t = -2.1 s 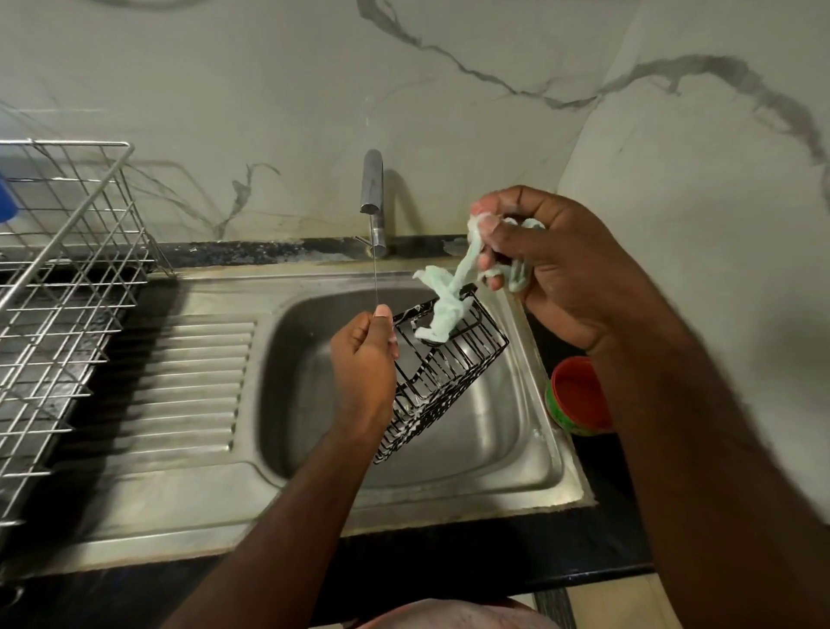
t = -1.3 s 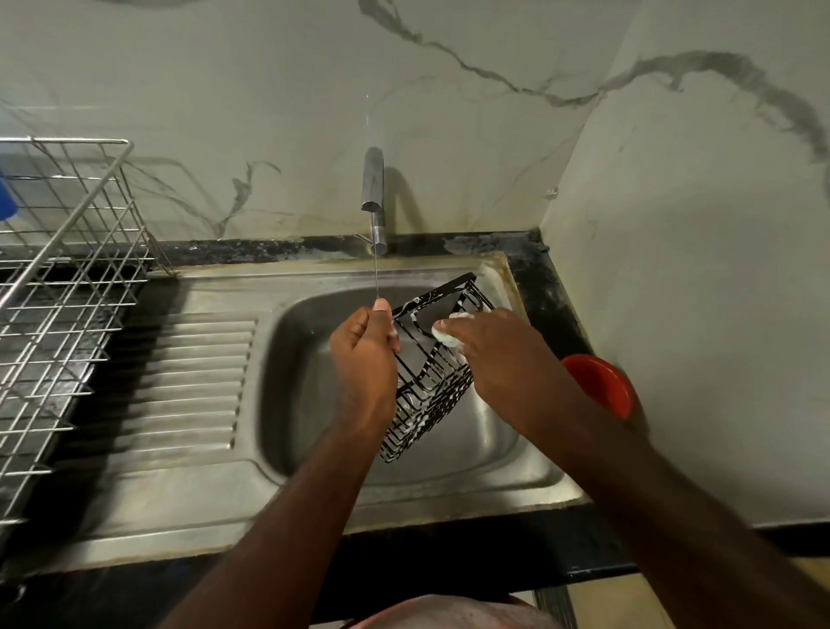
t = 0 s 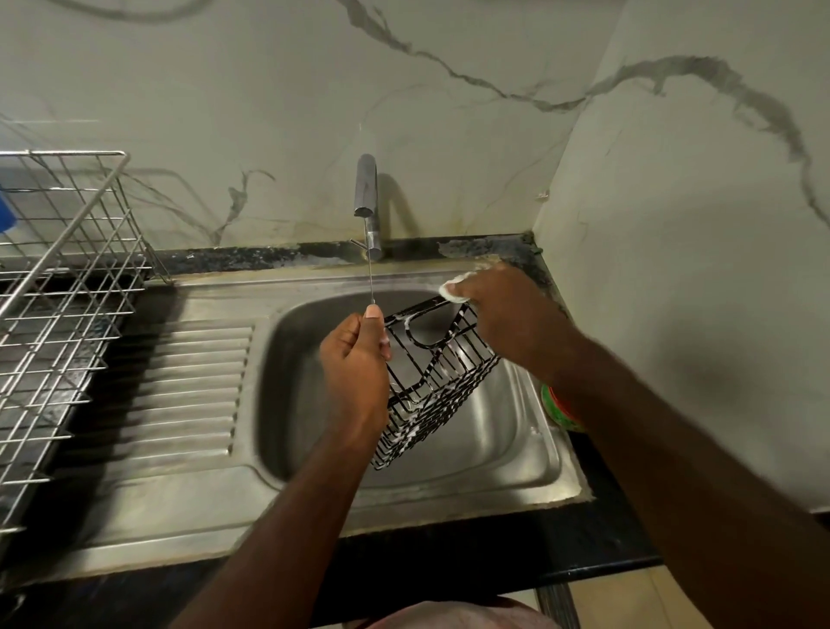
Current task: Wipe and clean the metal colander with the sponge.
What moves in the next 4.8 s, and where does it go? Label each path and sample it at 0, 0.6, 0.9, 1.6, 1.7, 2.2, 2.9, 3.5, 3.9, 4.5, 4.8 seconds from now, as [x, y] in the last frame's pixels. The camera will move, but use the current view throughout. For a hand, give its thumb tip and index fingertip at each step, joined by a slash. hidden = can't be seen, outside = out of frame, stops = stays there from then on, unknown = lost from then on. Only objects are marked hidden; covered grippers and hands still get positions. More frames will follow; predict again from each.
black wire basket (colander): [427, 374] [409, 361] [406, 360] [405, 366] [409, 370] [403, 362] [405, 360] [393, 363] [395, 356] [396, 369] [403, 380]
pale green scrubbing sponge: [455, 288] [419, 325] [423, 349] [421, 286] [404, 294] [408, 324] [432, 345] [450, 341] [432, 297] [468, 308] [469, 323]
left hand: [371, 309]/[388, 339] [353, 303]/[369, 328] [342, 297]/[358, 321] [355, 298]/[362, 327] [361, 296]/[364, 330] [348, 307]/[348, 336] [338, 319]/[334, 329] [318, 327]/[320, 324] [319, 328]/[311, 316] [317, 333]/[329, 332] [323, 332]/[330, 334]
right hand: [486, 301]/[448, 276] [458, 344]/[412, 316] [458, 355]/[412, 332] [455, 302]/[418, 280] [434, 310]/[393, 283] [440, 346]/[396, 327] [474, 366]/[440, 359] [477, 357]/[448, 348] [456, 311]/[430, 302] [447, 303]/[430, 291] [447, 320]/[443, 326]

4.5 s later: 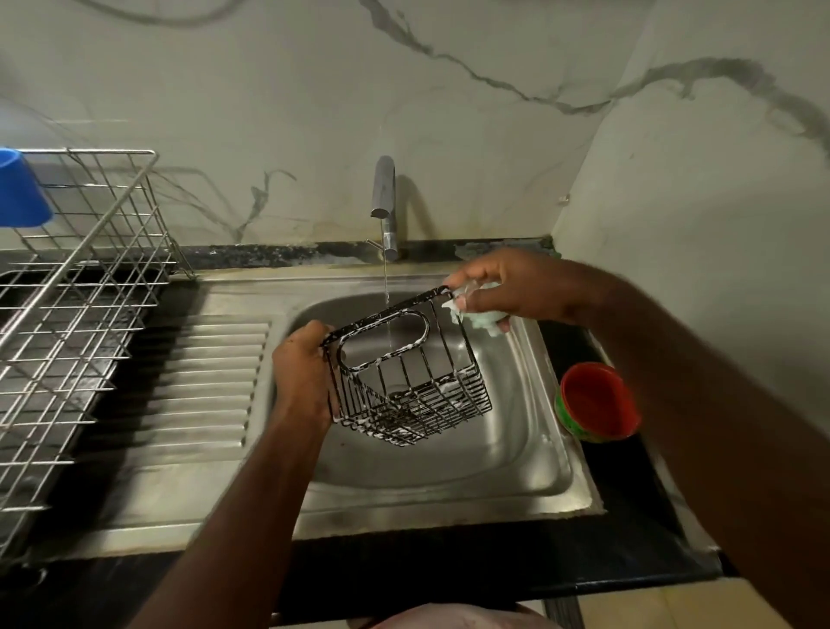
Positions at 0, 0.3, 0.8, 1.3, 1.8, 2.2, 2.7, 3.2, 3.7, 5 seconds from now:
black wire basket (colander): [406, 371] [412, 382] [431, 372] [424, 381] [418, 374] [416, 374] [420, 364] [421, 375] [414, 368] [396, 360]
pale green scrubbing sponge: [480, 313] [480, 327] [476, 309] [430, 314] [408, 303] [452, 342] [473, 373] [451, 324] [416, 342] [467, 343]
left hand: [329, 332]/[341, 332] [335, 331]/[342, 333] [453, 300]/[437, 331] [396, 301]/[389, 331] [386, 303]/[392, 325] [374, 306]/[375, 330] [361, 298]/[366, 327] [342, 310]/[357, 333] [322, 339]/[342, 357] [301, 347]/[316, 368]
right hand: [458, 307]/[442, 293] [458, 324]/[454, 329] [455, 312]/[449, 318] [455, 327]/[421, 308] [423, 308]/[396, 291] [467, 335]/[443, 350] [475, 366]/[454, 367] [458, 321]/[437, 309] [423, 364]/[406, 332] [474, 353]/[457, 338]

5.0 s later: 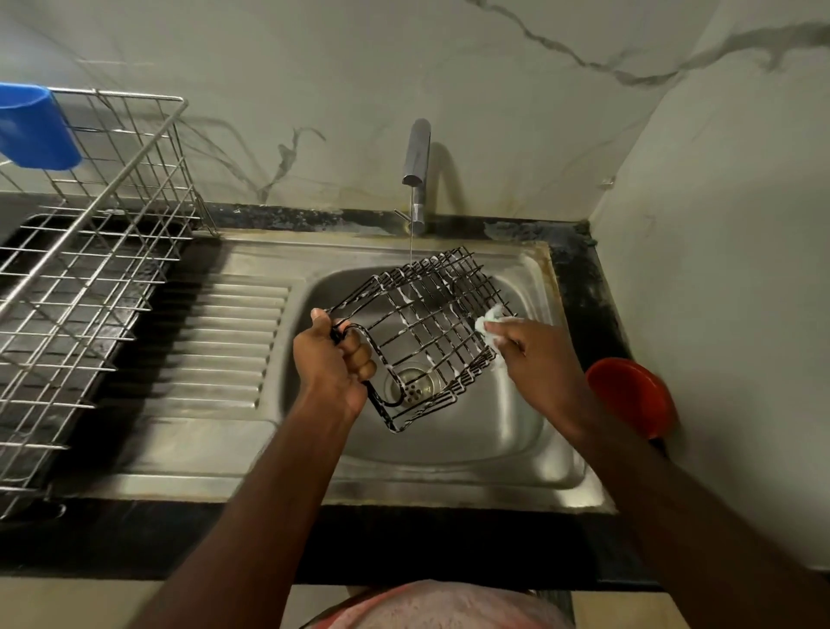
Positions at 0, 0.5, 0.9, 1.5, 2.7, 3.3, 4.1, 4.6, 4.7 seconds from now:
black wire basket (colander): [416, 336] [424, 335] [425, 331] [426, 328] [430, 340] [434, 347] [439, 345] [426, 334] [424, 340]
pale green scrubbing sponge: [492, 326] [487, 327] [489, 326] [501, 317] [496, 300] [509, 281] [519, 319] [485, 350] [516, 330]
left hand: [321, 314]/[334, 336] [324, 314]/[338, 335] [324, 304]/[337, 332] [326, 300]/[337, 328] [336, 296]/[353, 328] [340, 298]/[353, 334] [344, 295]/[353, 331] [326, 294]/[340, 326] [325, 296]/[337, 331]
right hand: [498, 337]/[482, 319] [513, 340]/[487, 317] [500, 335]/[487, 319] [515, 323]/[503, 289] [502, 297]/[497, 277] [523, 274]/[521, 259] [531, 311]/[528, 293] [494, 352]/[488, 326] [525, 336]/[520, 314]

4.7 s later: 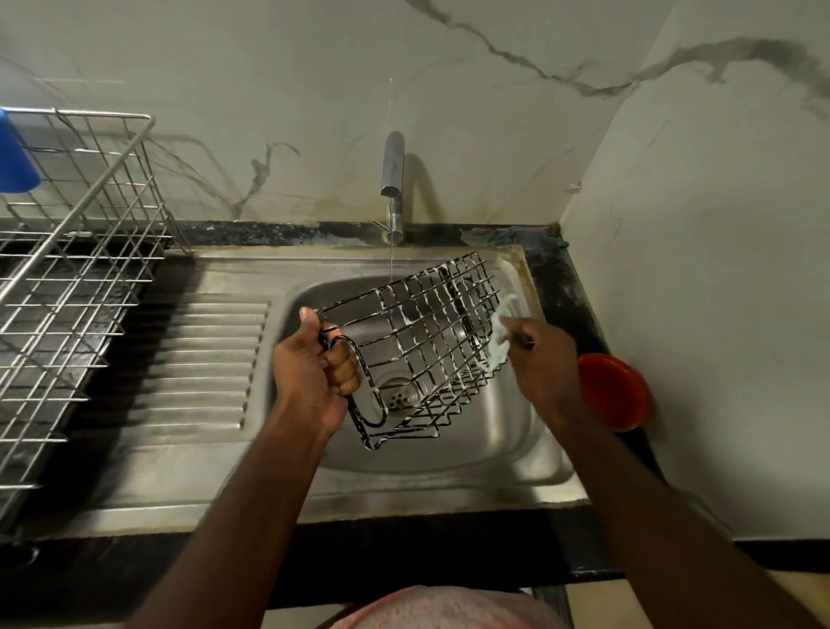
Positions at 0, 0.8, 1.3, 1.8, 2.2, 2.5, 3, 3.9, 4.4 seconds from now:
black wire basket (colander): [411, 349] [401, 351] [400, 353] [422, 370] [413, 387] [428, 376] [433, 376] [472, 373] [476, 364]
pale green scrubbing sponge: [499, 333] [469, 373] [504, 340] [482, 264] [414, 308] [490, 291] [474, 289] [465, 262] [473, 302]
left hand: [309, 311]/[325, 345] [291, 321]/[306, 356] [287, 325]/[302, 362] [362, 320]/[383, 367] [376, 321]/[392, 363] [365, 320]/[385, 362] [379, 307]/[396, 353] [396, 257]/[477, 320] [389, 249]/[497, 298]
right hand: [508, 338]/[502, 317] [469, 391]/[468, 369] [509, 342]/[507, 327] [500, 252]/[488, 257] [430, 305]/[409, 280] [504, 291]/[490, 275] [477, 285]/[472, 286] [468, 270]/[459, 248] [465, 319]/[463, 308]

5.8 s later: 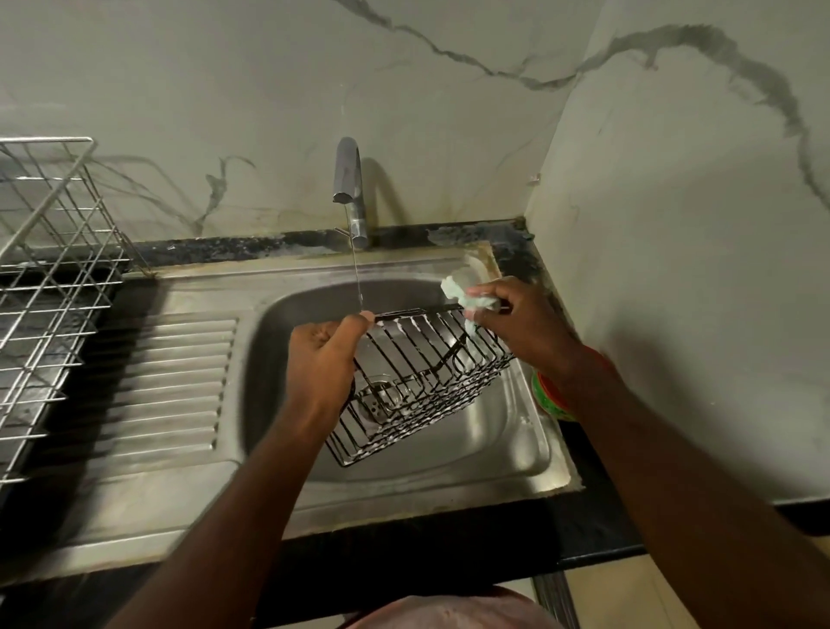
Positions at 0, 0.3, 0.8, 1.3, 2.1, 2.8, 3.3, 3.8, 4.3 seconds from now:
black wire basket (colander): [418, 380] [408, 387] [413, 386] [408, 385] [447, 358] [451, 392] [428, 381] [438, 384] [426, 377]
pale green scrubbing sponge: [469, 302] [473, 320] [470, 329] [485, 309] [434, 315] [485, 272] [427, 319] [450, 291] [464, 298]
left hand: [365, 309]/[360, 344] [345, 322]/[339, 364] [342, 327]/[324, 373] [290, 341]/[292, 377] [395, 304]/[399, 343] [419, 310]/[412, 339] [406, 307]/[416, 317] [398, 294]/[400, 331] [380, 296]/[381, 335]
right hand: [467, 312]/[467, 291] [496, 309]/[484, 298] [495, 310]/[487, 303] [516, 291]/[511, 293] [430, 303]/[439, 303] [488, 222]/[501, 163] [406, 330]/[402, 300] [464, 297]/[445, 283] [481, 301]/[461, 296]

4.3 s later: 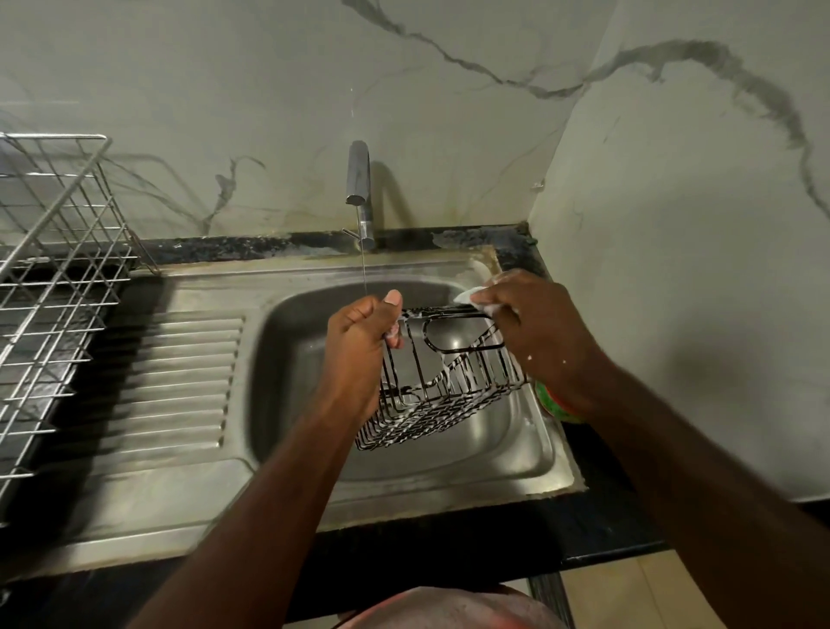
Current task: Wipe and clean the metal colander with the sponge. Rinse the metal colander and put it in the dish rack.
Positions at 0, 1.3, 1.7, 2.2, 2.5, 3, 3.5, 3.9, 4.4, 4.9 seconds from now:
black wire basket (colander): [438, 376] [407, 377] [404, 360] [396, 376] [407, 356] [417, 367] [434, 374] [431, 374] [423, 375] [381, 407]
pale green scrubbing sponge: [475, 300] [405, 312] [461, 327] [400, 325] [422, 374] [573, 333] [568, 378] stops
left hand: [393, 296]/[395, 334] [374, 284]/[390, 312] [354, 288]/[364, 321] [377, 291]/[394, 323] [368, 289]/[380, 316] [380, 299]/[386, 326] [401, 310]/[403, 339] [392, 316]/[396, 342] [403, 333]/[396, 354] [425, 375]/[415, 388]
right hand: [492, 303]/[472, 298] [399, 313]/[381, 304] [469, 326]/[450, 326] [392, 322]/[376, 320] [421, 369]/[402, 376] [580, 331]/[576, 310] [562, 383]/[573, 367] [563, 388]/[564, 387] [495, 315]/[489, 328] [437, 358]/[444, 370]

